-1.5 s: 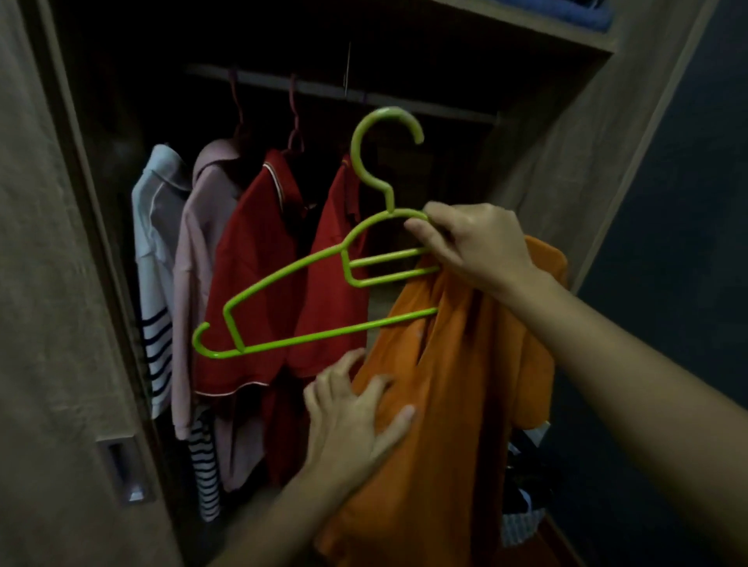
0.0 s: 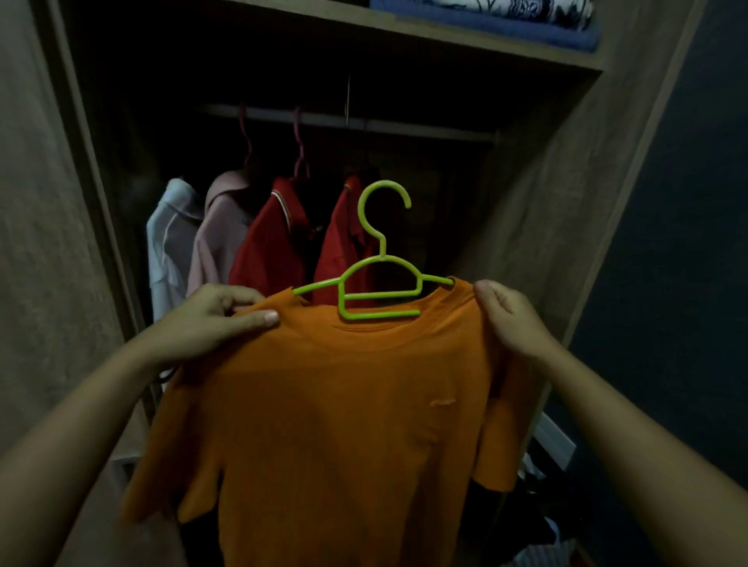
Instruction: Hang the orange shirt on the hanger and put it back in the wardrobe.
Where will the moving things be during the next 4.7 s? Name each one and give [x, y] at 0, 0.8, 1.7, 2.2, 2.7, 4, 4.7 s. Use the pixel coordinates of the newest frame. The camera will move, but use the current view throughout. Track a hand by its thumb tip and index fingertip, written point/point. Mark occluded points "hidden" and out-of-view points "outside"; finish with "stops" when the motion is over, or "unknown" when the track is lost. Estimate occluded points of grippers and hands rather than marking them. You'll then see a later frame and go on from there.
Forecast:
orange shirt: [339, 433] [433, 354] [422, 321] [418, 333] [418, 333] [418, 333] hidden
green plastic hanger: [381, 281] [465, 189] [436, 179] [437, 183] hidden hidden hidden
wooden sliding wardrobe door: [53, 292] [53, 292] [53, 292] [53, 292] outside [195, 404] [446, 377]
red shirt on a dark hanger: [342, 246] [342, 246] [378, 277] [361, 318] [361, 318] hidden hidden
left hand: [287, 313]/[290, 319] [375, 183]/[341, 154] [382, 216]/[371, 184] [285, 298]/[268, 262] [99, 414]/[106, 359] [331, 386]/[351, 342] [497, 362]/[519, 334]
right hand: [471, 284]/[461, 291] [433, 227]/[460, 198] [425, 202]/[432, 184] [348, 324]/[347, 296] outside/[162, 539] [348, 496]/[328, 472] [489, 467]/[472, 444]

